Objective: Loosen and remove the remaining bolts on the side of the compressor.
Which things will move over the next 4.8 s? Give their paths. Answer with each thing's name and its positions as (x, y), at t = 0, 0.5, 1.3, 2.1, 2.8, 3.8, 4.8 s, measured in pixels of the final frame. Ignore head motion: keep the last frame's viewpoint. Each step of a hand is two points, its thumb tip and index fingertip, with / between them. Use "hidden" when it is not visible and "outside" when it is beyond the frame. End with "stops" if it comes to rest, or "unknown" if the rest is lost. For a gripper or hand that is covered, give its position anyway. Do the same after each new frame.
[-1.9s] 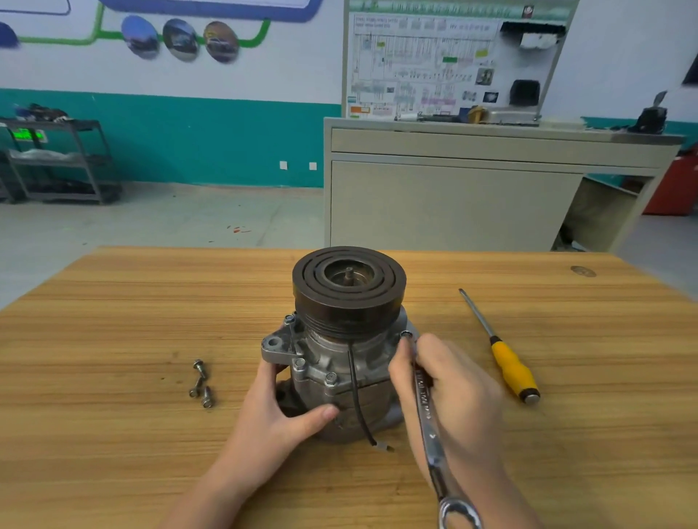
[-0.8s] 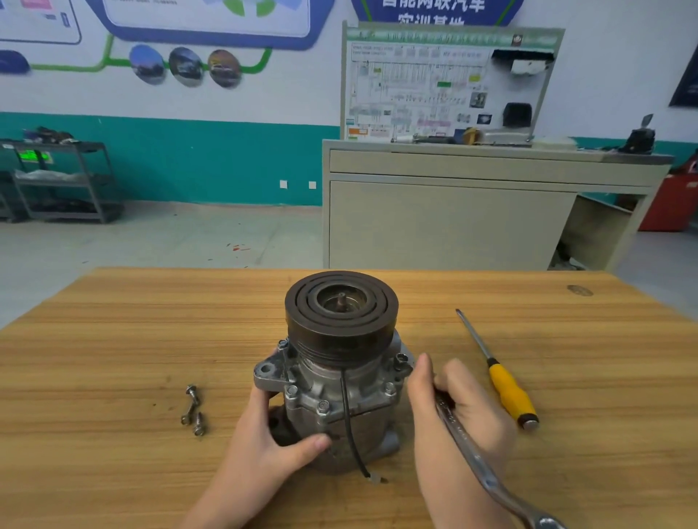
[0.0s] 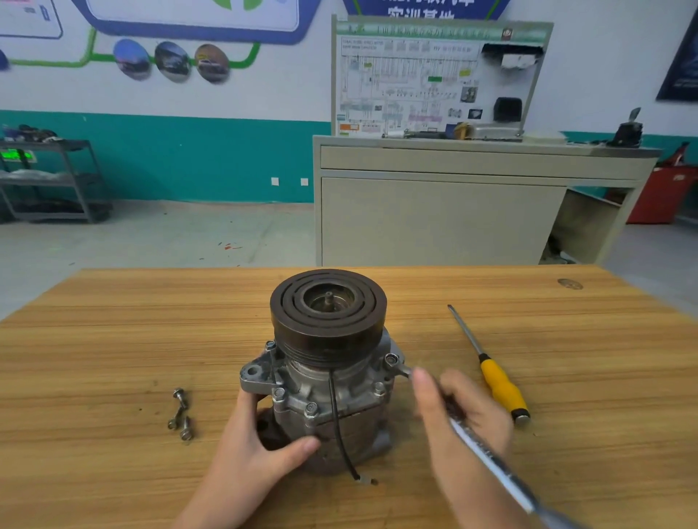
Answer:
chrome offset ring wrench: (469, 436) (510, 398) (533, 372) (389, 453) (502, 410) (510, 405) (436, 395)
left hand: (325, 457)/(285, 367) (326, 449)/(282, 368) (327, 455)/(284, 372) (319, 448)/(289, 381) (324, 453)/(286, 369) stops
right hand: (411, 376)/(421, 416) (458, 352)/(470, 284) (457, 347)/(466, 307) (385, 383)/(365, 391) (436, 369)/(428, 387) (433, 357)/(428, 358) (375, 368)/(409, 360)

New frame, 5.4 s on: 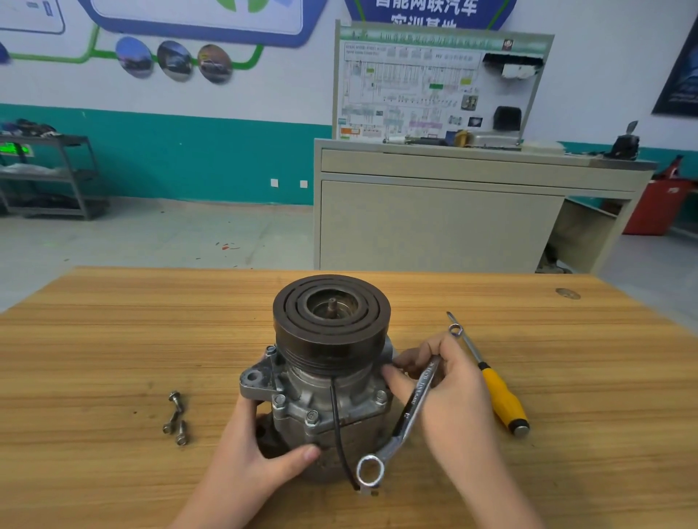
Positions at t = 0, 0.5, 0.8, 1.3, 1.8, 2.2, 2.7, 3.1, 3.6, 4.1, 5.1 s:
left hand: (321, 467)/(284, 371) (323, 463)/(287, 377) (324, 460)/(288, 374) (335, 452)/(288, 374) (331, 454)/(288, 376) (332, 452)/(289, 377) (329, 453)/(287, 372) (324, 453)/(289, 377) (329, 448)/(287, 371) (324, 457)/(289, 373) (324, 458)/(289, 372)
right hand: (379, 372)/(409, 370) (380, 372)/(411, 372) (379, 373)/(408, 372) (380, 372)/(406, 372) (382, 372)/(410, 373) (379, 369)/(413, 371) (386, 373)/(412, 375) (381, 367)/(417, 377) (388, 371)/(418, 371) (385, 370)/(425, 374) (382, 372)/(410, 372)

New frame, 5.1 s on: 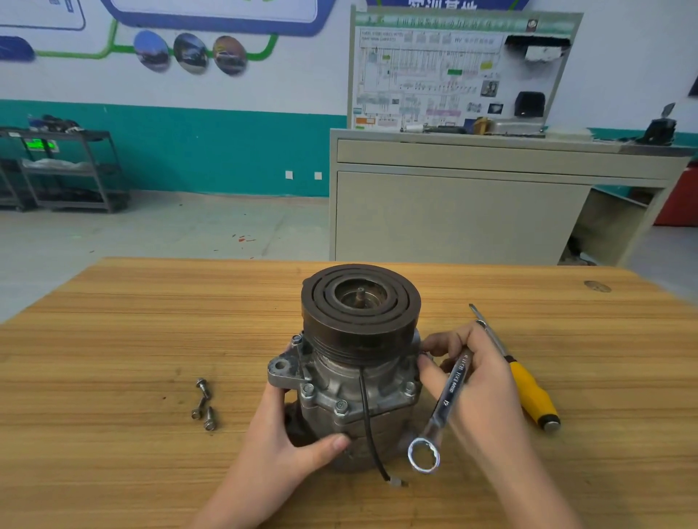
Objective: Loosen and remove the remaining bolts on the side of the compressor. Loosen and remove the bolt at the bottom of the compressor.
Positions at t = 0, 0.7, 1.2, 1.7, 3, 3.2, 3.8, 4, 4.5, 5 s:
chrome offset ring wrench: (454, 384) (453, 385) (468, 391) (499, 400) (496, 484) (490, 494) (535, 419) (470, 328) (565, 361) (501, 429)
metal compressor with pulley: (358, 368) (357, 368) (359, 366) (359, 366) (355, 374) (354, 374) (347, 372) (347, 373) (346, 372) (341, 376)
steel bolt: (421, 352) (423, 354) (423, 352) (423, 349) (148, 411) stops
left hand: (353, 447)/(315, 362) (353, 450)/(314, 359) (333, 431)/(258, 337) (399, 405)/(386, 379) (360, 435)/(359, 312) (365, 443)/(351, 329) (405, 427)/(300, 341) (336, 414)/(238, 343) (353, 441)/(292, 338) (337, 428)/(282, 349)
right hand: (409, 362)/(440, 364) (407, 362)/(448, 370) (417, 357)/(458, 367) (423, 378)/(473, 376) (429, 446)/(429, 397) (429, 428)/(410, 401) (509, 354)/(486, 343) (451, 297)/(434, 305) (508, 304)/(525, 334) (435, 343)/(435, 374)

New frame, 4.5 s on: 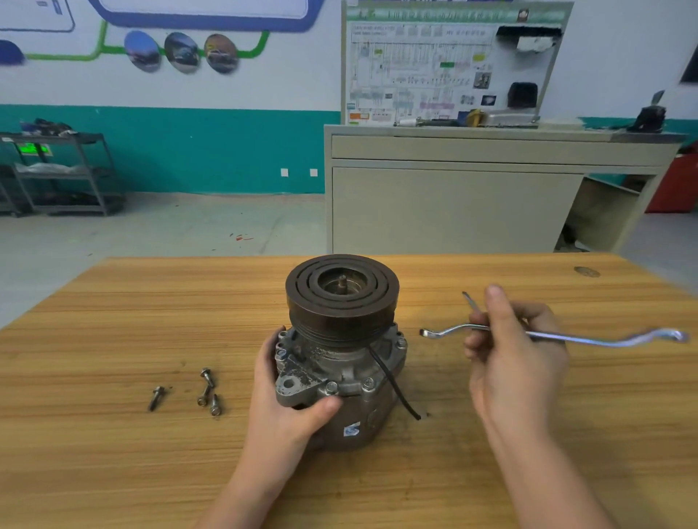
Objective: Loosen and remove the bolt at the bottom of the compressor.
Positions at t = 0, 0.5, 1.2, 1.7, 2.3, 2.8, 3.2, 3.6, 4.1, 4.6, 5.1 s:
chrome offset ring wrench: (543, 335) (482, 395) (420, 298) (509, 360) (504, 366) (509, 312) (476, 406) (491, 320) (516, 339) (510, 370) (501, 347)
left hand: (349, 413)/(290, 324) (333, 401)/(281, 335) (335, 394)/(282, 322) (335, 392)/(281, 326) (335, 393)/(282, 327) (336, 387)/(279, 320) (334, 388)/(288, 329) (336, 394)/(281, 327) stops
right hand: (491, 285)/(507, 311) (422, 321)/(423, 349) (421, 258)/(416, 291) (454, 304)/(443, 336) (452, 305)/(436, 332) (464, 270)/(474, 300) (415, 325)/(416, 360) (443, 292)/(458, 316) (465, 290)/(458, 315) (444, 315)/(448, 350) (459, 299)/(465, 321)

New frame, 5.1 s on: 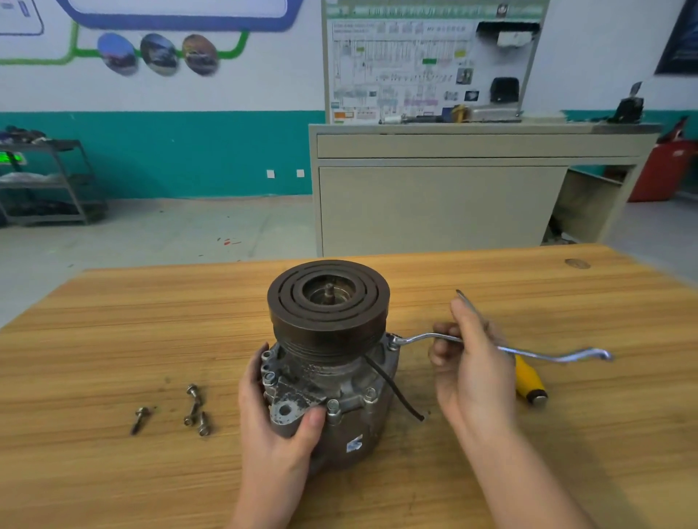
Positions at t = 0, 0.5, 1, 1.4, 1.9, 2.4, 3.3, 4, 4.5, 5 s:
chrome offset ring wrench: (502, 349) (509, 390) (498, 340) (506, 379) (511, 352) (481, 304) (494, 413) (514, 317) (510, 360) (506, 407)
right hand: (455, 300)/(463, 323) (444, 323)/(437, 356) (473, 288)/(456, 313) (456, 315)/(429, 343) (477, 291)/(454, 337) (459, 274)/(457, 290) (440, 322)/(414, 365) (470, 277)/(474, 305) unknown

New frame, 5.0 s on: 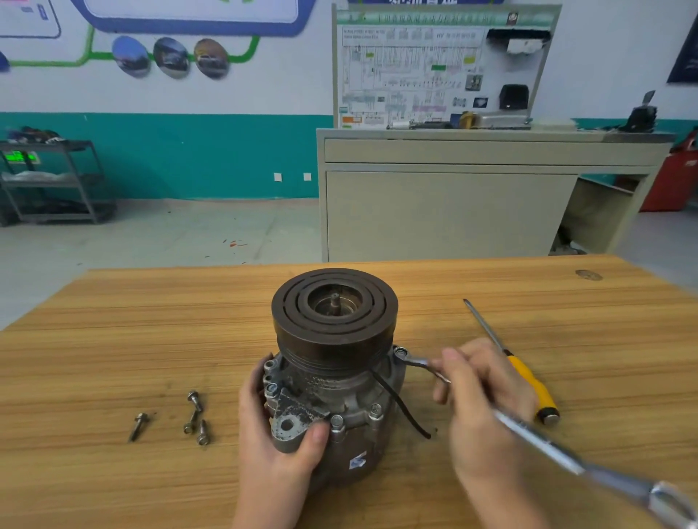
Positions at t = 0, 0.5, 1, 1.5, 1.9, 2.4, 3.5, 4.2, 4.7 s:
chrome offset ring wrench: (518, 429) (451, 314) (524, 411) (532, 411) (537, 342) (488, 449) (546, 394) (456, 311) (530, 391)
left hand: (331, 435)/(274, 353) (326, 431)/(278, 350) (329, 433)/(276, 349) (319, 420)/(272, 337) (315, 421)/(274, 342) (314, 420)/(272, 349) (316, 421)/(270, 348) (324, 412)/(275, 347) (318, 417)/(277, 348)
right hand: (437, 351)/(447, 393) (429, 286)/(436, 303) (452, 338)/(448, 383) (451, 333)/(448, 378) (489, 293)/(497, 313) (427, 356)/(432, 409) (502, 320)/(473, 337) (462, 273)/(430, 301) (467, 318)/(466, 337)

